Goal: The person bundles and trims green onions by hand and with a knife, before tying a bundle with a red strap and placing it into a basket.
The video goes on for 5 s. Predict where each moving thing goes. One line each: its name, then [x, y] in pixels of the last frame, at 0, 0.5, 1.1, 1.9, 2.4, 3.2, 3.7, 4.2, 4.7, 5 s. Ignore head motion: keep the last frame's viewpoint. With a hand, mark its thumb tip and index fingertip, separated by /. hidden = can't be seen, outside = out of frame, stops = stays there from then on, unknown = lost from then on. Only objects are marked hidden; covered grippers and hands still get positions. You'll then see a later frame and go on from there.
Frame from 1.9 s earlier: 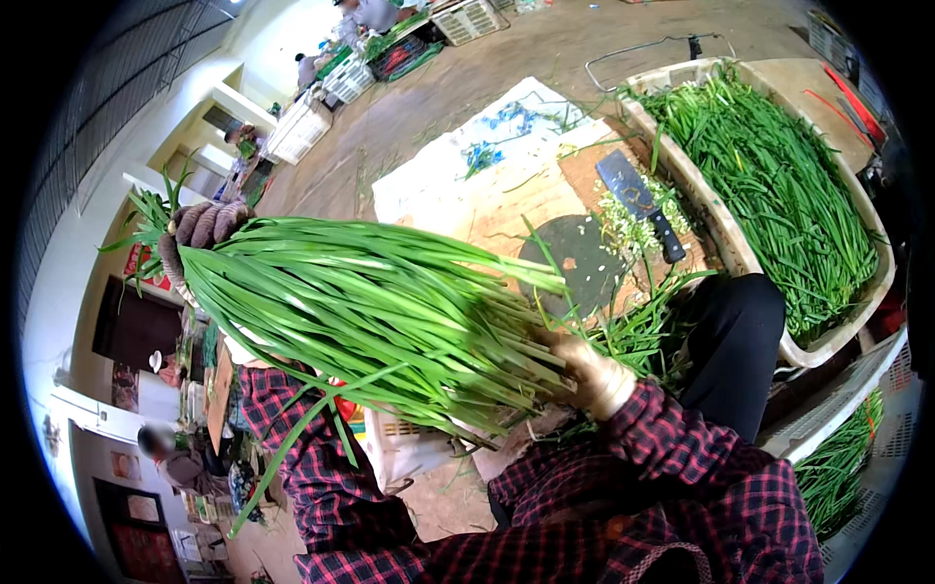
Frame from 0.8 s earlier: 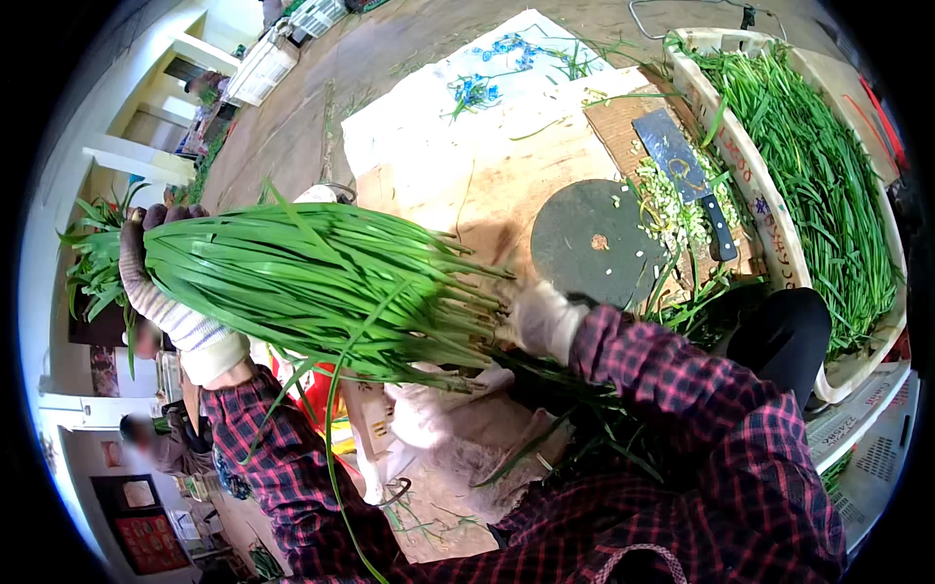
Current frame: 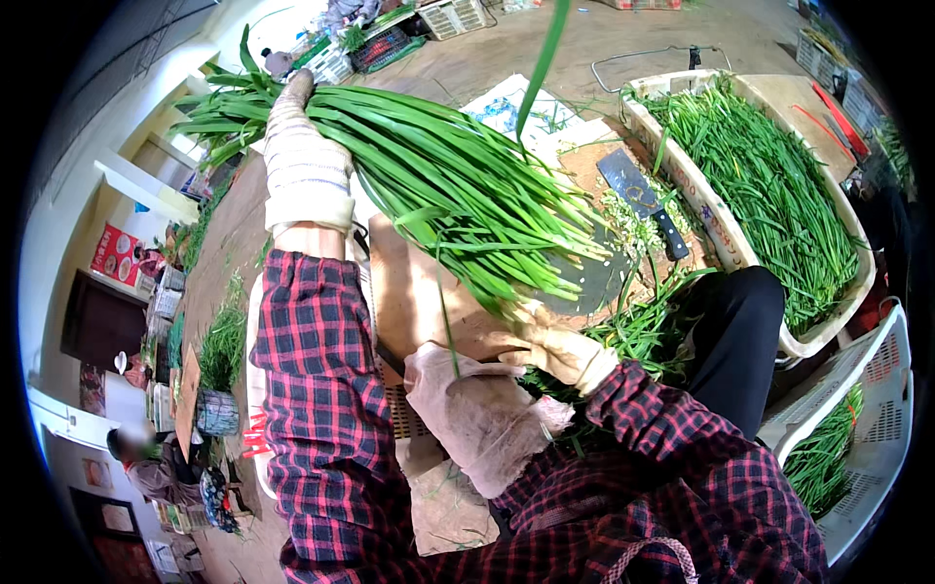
bunch of green onions: [424, 172] [431, 167] [448, 174] [445, 182] [404, 191] [415, 204] [408, 227] [425, 239] [458, 241] [470, 264]
left hand: [301, 74]/[310, 75] [299, 56]/[313, 56] [337, 58]/[349, 58] [308, 78]/[316, 81] [280, 87]/[290, 91] [253, 130]/[269, 124] [227, 153]/[249, 150] [233, 166]/[252, 160] [278, 163]/[294, 151] [296, 211]/[305, 198]
right hand: [531, 328]/[508, 299] [515, 373]/[507, 353] [584, 334]/[587, 321] [555, 281]/[553, 303] [612, 380]/[610, 365] [650, 313]/[648, 302] [612, 261]/[605, 267] [622, 338]/[630, 348] [574, 424]/[557, 416] [518, 355]/[502, 334]

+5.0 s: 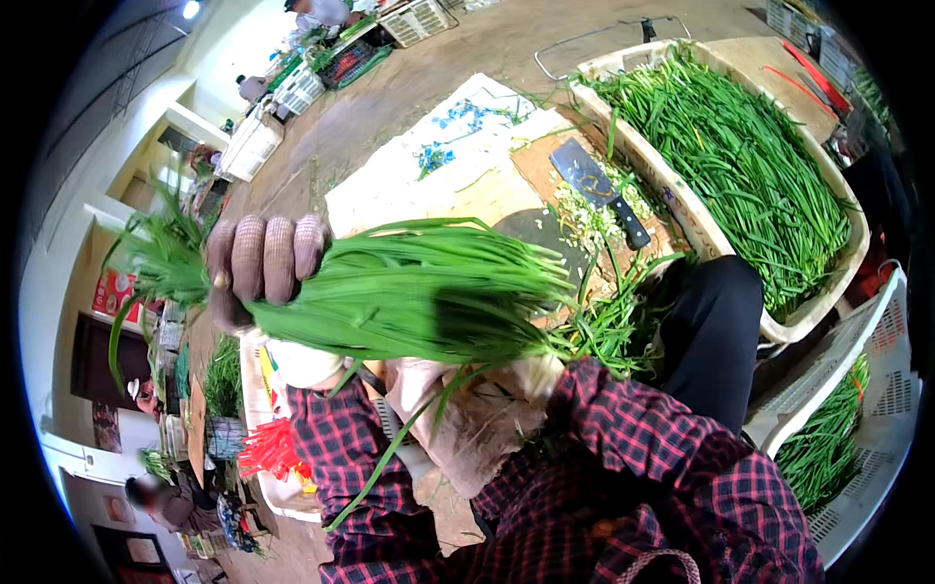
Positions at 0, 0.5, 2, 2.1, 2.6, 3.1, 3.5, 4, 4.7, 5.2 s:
bunch of green onions: [387, 295] [492, 398] [510, 421] [505, 422] [506, 426] [509, 425] [511, 428] [514, 426] hidden hidden
left hand: [207, 292]/[214, 279] [441, 533]/[453, 529] [491, 429]/[493, 401] stops
right hand: [469, 368]/[453, 349] [412, 374]/[397, 358] [570, 349]/[548, 331] [556, 336]/[523, 324] [523, 354]/[523, 320] [538, 250]/[546, 243] [529, 367]/[535, 336] [546, 302]/[546, 301] [538, 333]/[533, 307] [538, 431]/[529, 420]

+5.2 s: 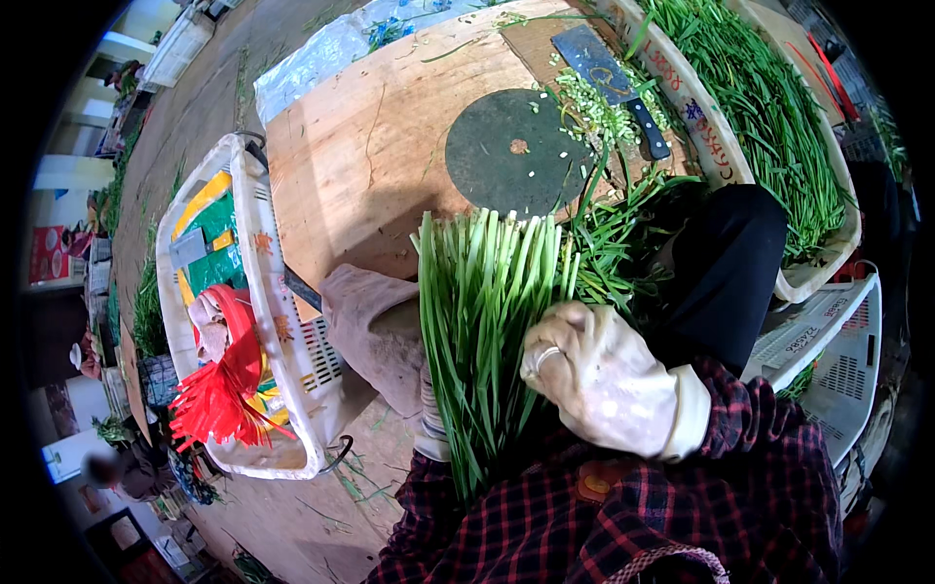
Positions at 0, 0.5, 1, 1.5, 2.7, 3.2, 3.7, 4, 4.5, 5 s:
bunch of green onions: hidden hidden hidden hidden [485, 334] [511, 350] [532, 353] [517, 364] stops
right hand: [554, 373]/[545, 360] [548, 320]/[575, 251] [564, 319]/[573, 303] [576, 412]/[579, 403] [550, 308]/[510, 274] [545, 341]/[533, 277] [585, 244]/[601, 196] [520, 333]/[558, 288] [541, 308]/[573, 246] [564, 339]/[585, 326]

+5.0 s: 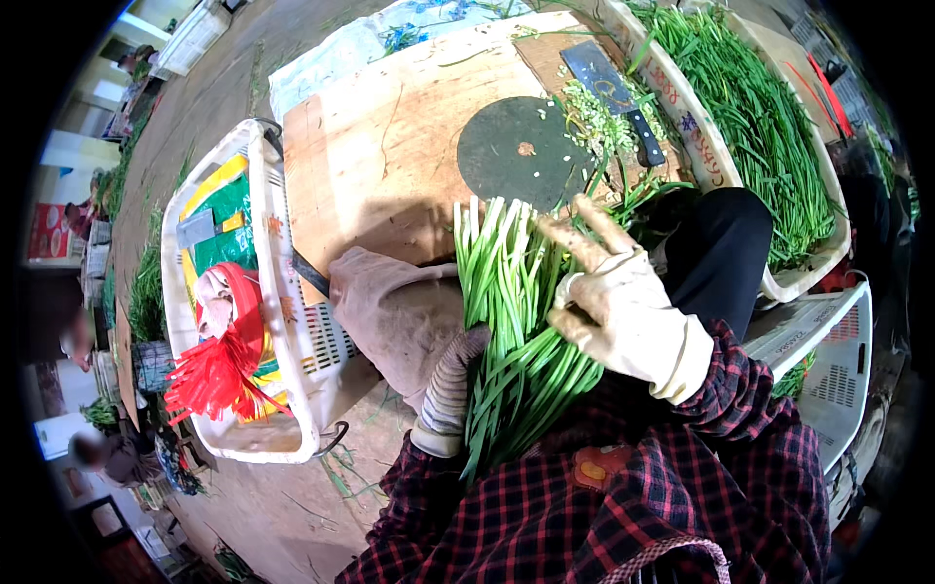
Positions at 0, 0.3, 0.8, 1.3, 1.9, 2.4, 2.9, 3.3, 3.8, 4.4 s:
right hand: [565, 315]/[585, 304] [569, 333]/[572, 298] [556, 335]/[565, 298] [548, 322]/[550, 301] [606, 426]/[605, 413] [550, 275]/[543, 252] [608, 55]/[546, 47] [531, 227]/[547, 218] [501, 305]/[521, 283] [527, 283]/[528, 289]

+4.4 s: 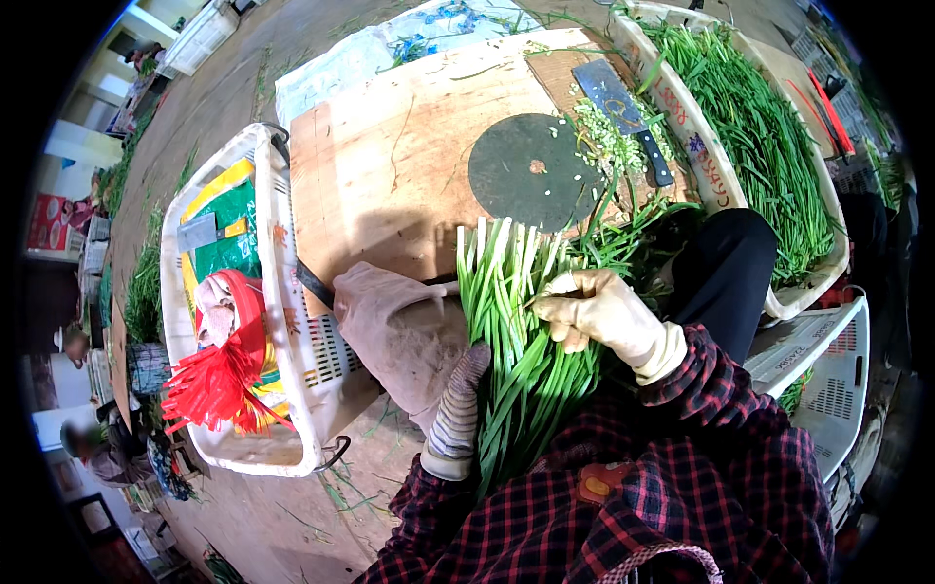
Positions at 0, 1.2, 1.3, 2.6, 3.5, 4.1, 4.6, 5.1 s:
bunch of green onions: hidden [531, 356] [531, 356] [529, 350] [535, 361] [550, 356] [545, 356] [520, 347]
right hand: [540, 304]/[540, 310] [512, 294]/[506, 250] [513, 298]/[504, 255] [573, 104]/[585, 113] [518, 273]/[520, 259] [544, 56]/[548, 41] [520, 275]/[520, 253] [652, 138]/[647, 129]

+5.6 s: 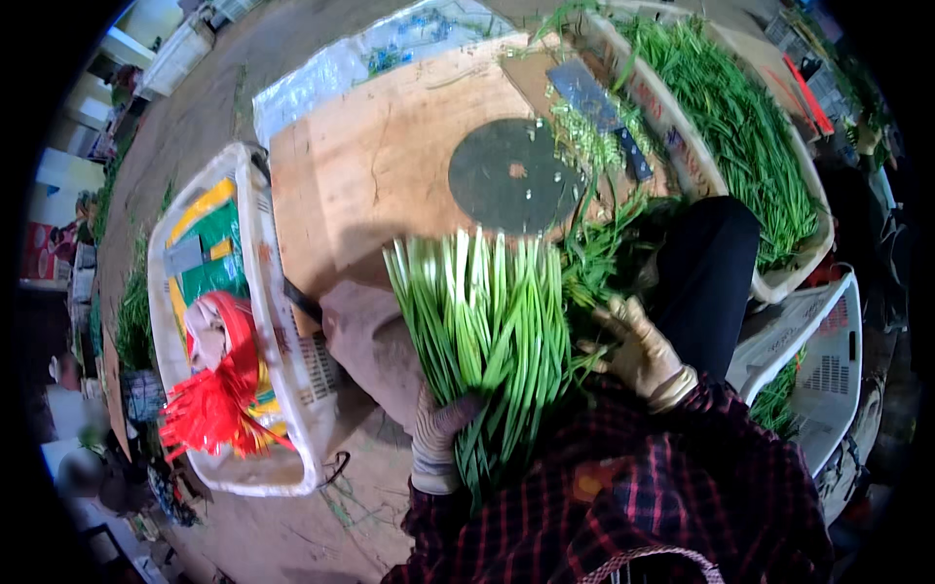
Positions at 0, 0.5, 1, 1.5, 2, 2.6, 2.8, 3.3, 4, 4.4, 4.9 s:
bunch of green onions: [489, 358] [492, 373] [505, 368] [485, 370] [471, 373] [510, 373] [500, 395] [490, 386] [479, 380] [462, 378] [443, 374]
red strap: hidden hidden hidden hidden hidden hidden hidden hidden hidden [407, 175] [429, 157]
left hand: [477, 403]/[461, 352] [464, 417]/[465, 361] [533, 421]/[507, 347] [477, 419]/[476, 352] [449, 435]/[459, 375] [511, 443]/[493, 336] [507, 404]/[504, 300] [486, 401]/[513, 350] [475, 409]/[478, 353] [449, 413]/[457, 380] [439, 397]/[434, 350]
right hand: [636, 305]/[610, 291] [582, 314]/[531, 320] [524, 281]/[493, 264] [581, 227]/[565, 224] [630, 256]/[614, 229] [566, 264]/[501, 266] [539, 284]/[498, 254] [300, 289]/[273, 260] [477, 100]/[482, 93] [482, 244]/[487, 235] [492, 458]/[468, 359]

